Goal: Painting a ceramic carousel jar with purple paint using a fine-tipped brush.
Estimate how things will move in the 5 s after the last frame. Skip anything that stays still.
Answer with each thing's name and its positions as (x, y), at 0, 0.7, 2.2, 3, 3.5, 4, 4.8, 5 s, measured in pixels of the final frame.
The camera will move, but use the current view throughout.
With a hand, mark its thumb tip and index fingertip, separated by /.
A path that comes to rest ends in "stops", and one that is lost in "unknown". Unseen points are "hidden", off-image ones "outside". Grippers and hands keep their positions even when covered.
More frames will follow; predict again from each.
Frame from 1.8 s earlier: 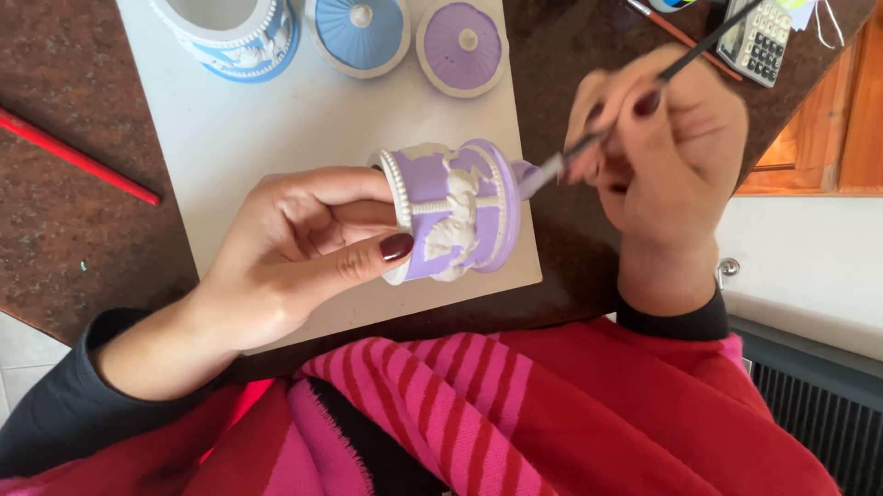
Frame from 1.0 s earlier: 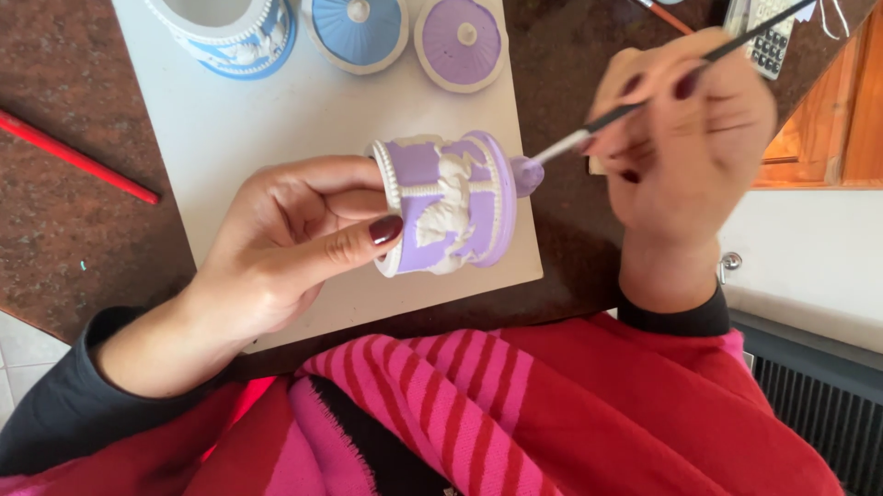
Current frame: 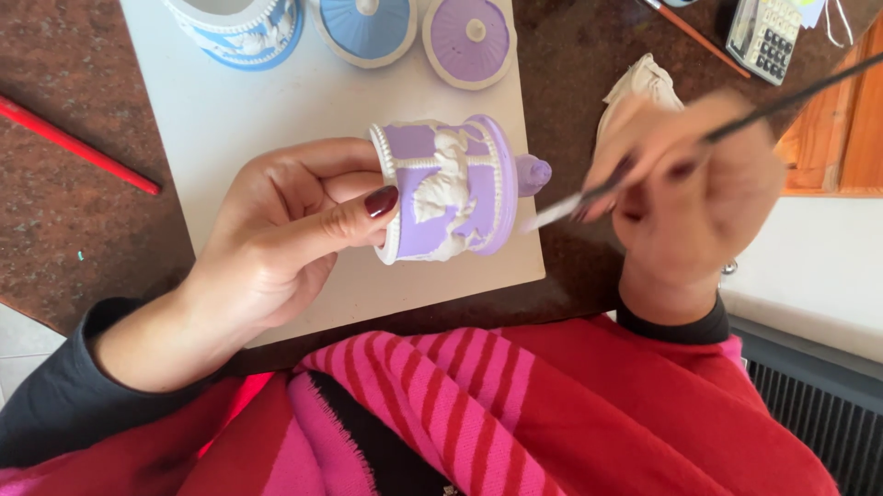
purple carousel jar with white horses: (446, 189) (444, 191) (426, 138) (417, 134) (406, 96) (489, 147) (447, 191) (444, 191)
black fine-tipped paintbrush: (708, 139) (691, 188) (699, 319) (681, 308) (792, 260) (634, 168) (707, 380) (689, 376)
left hand: (378, 207)/(415, 168) (373, 195)/(416, 165) (466, 262)/(445, 218) (458, 282)/(413, 223) (357, 202)/(373, 135) (421, 284)/(428, 169) (454, 292)/(441, 245) (453, 291)/(444, 249)
right hand: (686, 161)/(642, 159) (670, 206)/(636, 190) (664, 254)/(697, 280) (641, 269)/(661, 282) (689, 307)/(725, 281) (461, 236)/(618, 161) (684, 338)/(704, 318) (654, 337)/(679, 304)

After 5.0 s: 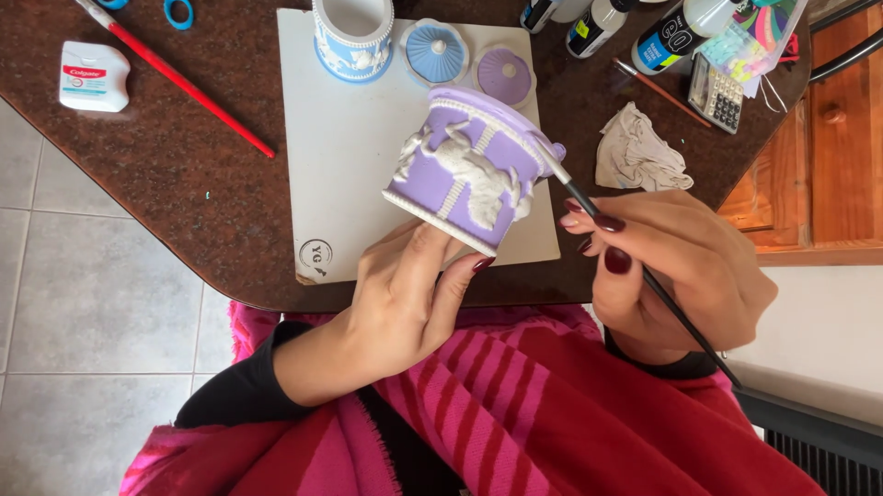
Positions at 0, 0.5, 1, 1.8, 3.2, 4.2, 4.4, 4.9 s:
black fine-tipped paintbrush: (637, 262) (629, 276) (608, 281) (611, 281) (641, 259) (672, 252) (671, 256) (670, 246)
left hand: (473, 257)/(468, 203) (473, 260)/(455, 186) (457, 249)/(445, 166) (461, 242)/(455, 173) (457, 245)/(445, 174) (462, 250)/(452, 185) (465, 254)/(455, 177) (463, 251)/(452, 184)
right hand: (609, 231)/(625, 214) (608, 243)/(619, 236) (592, 250)/(604, 246) (592, 252)/(601, 244) (618, 227)/(618, 227) (637, 216)/(645, 220) (627, 223)/(629, 218) (640, 211)/(643, 212)

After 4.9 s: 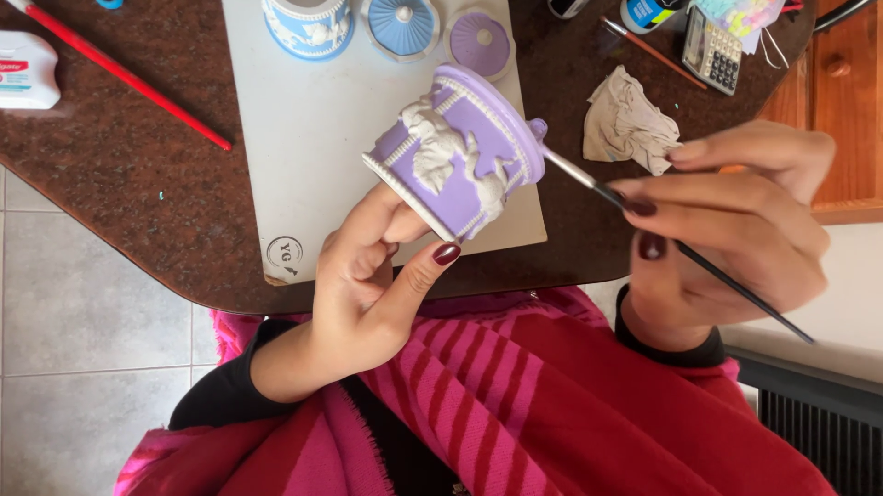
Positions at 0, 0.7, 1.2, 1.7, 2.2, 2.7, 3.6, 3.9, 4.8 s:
purple carousel jar with white horses: (455, 150) (456, 158) (452, 151) (458, 152) (467, 169) (434, 157) stops
black fine-tipped paintbrush: (669, 238) (653, 264) (638, 270) (573, 197) (598, 202) (622, 274) (572, 276) (591, 286) (625, 274)
left hand: (445, 248)/(430, 176) (424, 228)/(427, 160) (404, 208)/(421, 134) (386, 196)/(421, 143) (452, 260)/(453, 189) (446, 246)/(431, 184) (411, 227)/(421, 174) (405, 223)/(415, 168) (409, 228)/(413, 166)
right hand: (636, 200)/(639, 201) (628, 232)/(626, 233) (622, 231)/(620, 244) (505, 262)/(585, 186) (475, 269)/(586, 167) (594, 233)/(600, 228) (554, 248)/(552, 234) (562, 249)/(566, 248) (601, 243)/(597, 232)

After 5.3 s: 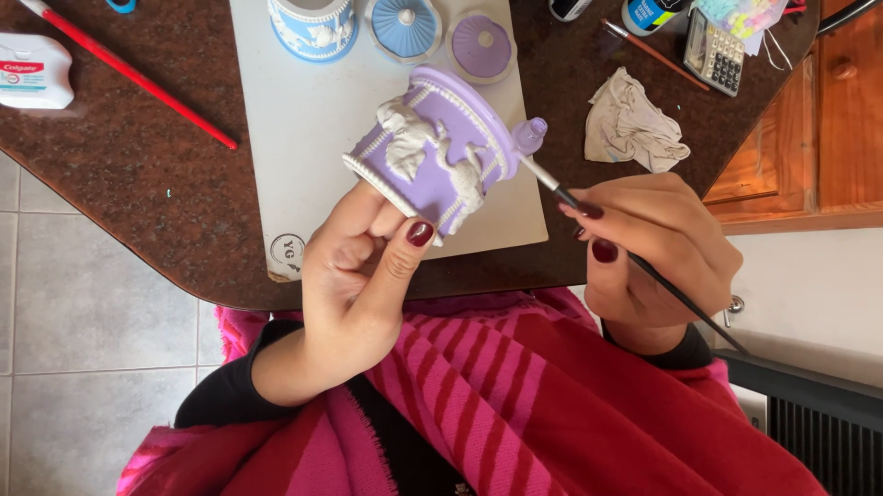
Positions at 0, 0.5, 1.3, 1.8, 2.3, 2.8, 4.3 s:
purple carousel jar with white horses: (432, 150) (435, 150) (433, 154) (457, 186) (459, 187) (459, 187) (449, 177)
black fine-tipped paintbrush: (629, 254) (643, 244) (671, 259) (632, 346) (628, 348) (660, 360) (605, 329)
left hand: (417, 230)/(417, 159) (419, 229)/(424, 179) (415, 229)/(415, 155) (436, 283)/(450, 251) (440, 283)/(452, 251) (438, 283)/(453, 251) (449, 272)/(454, 242)
right hand: (602, 221)/(599, 207) (621, 214)/(613, 203) (607, 213)/(605, 206) (620, 321)/(627, 326) (593, 318)/(609, 320) (610, 301)/(616, 310) (573, 307)/(595, 277)

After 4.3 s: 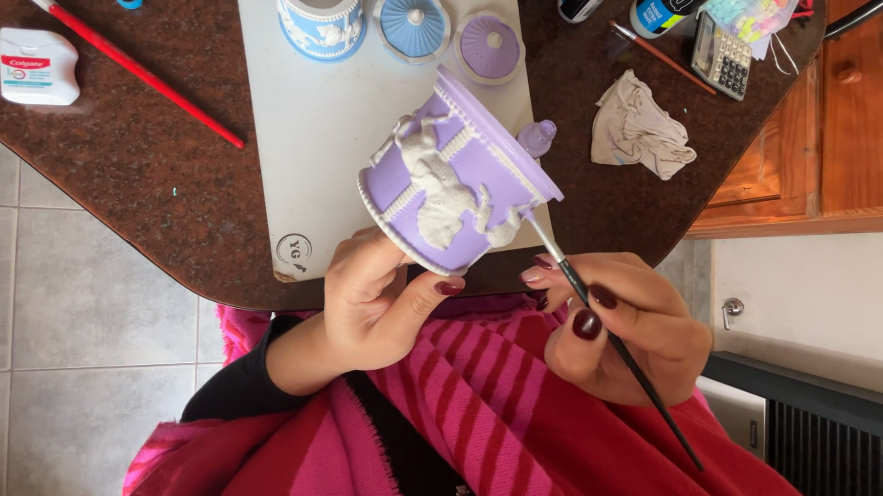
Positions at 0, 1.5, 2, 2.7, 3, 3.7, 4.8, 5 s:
purple carousel jar with white horses: (454, 176) (433, 135) (445, 142) (441, 143) (447, 149) stops
black fine-tipped paintbrush: (611, 335) (605, 268) (620, 279) (615, 273) (624, 225) (719, 245) (601, 288) (611, 293)
left hand: (452, 274)/(458, 243) (412, 228)/(404, 138) (408, 228)/(413, 135) (387, 220)/(420, 200) (377, 202)/(418, 139) (433, 248)/(445, 181) (416, 223)/(430, 155) (419, 225)/(433, 159)
right hand: (578, 311)/(603, 282) (572, 233)/(581, 240) (596, 231)/(599, 246) (588, 234)/(595, 250) (569, 256)/(604, 192) (673, 298)/(713, 221) (582, 257)/(580, 246) (592, 248)/(587, 239)

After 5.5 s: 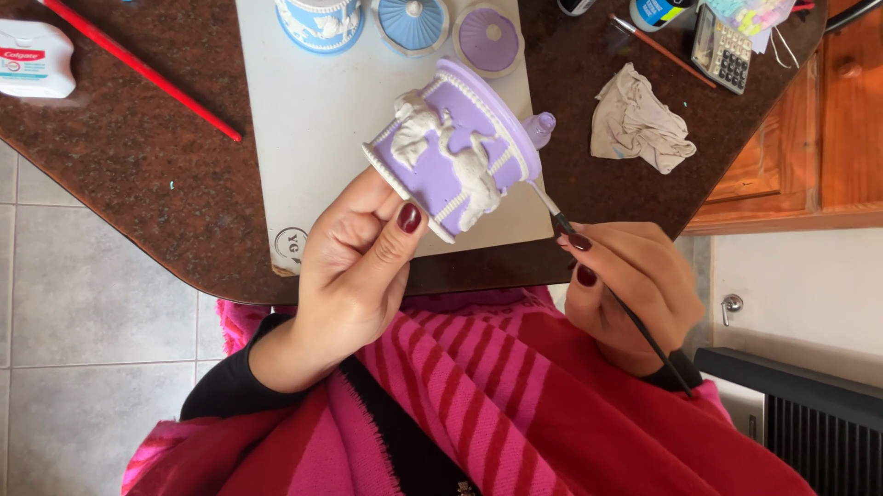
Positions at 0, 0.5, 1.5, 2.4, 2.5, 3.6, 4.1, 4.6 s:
black fine-tipped paintbrush: (610, 288) (617, 288) (633, 276) (650, 288) (640, 284) (739, 275) (623, 259) (619, 280)
left hand: (415, 214)/(432, 152) (403, 210)/(431, 190) (426, 221)/(440, 154) (446, 240)/(457, 206) (446, 243)/(459, 196) (459, 242)/(457, 183) (461, 240)/(454, 187) (434, 233)/(436, 166)
right hand: (589, 244)/(585, 233) (598, 249)/(596, 238) (607, 242)/(608, 224) (611, 239)/(611, 212) (618, 248)/(618, 224) (715, 245)/(740, 195) (585, 212)/(587, 188) (590, 241)/(592, 220)

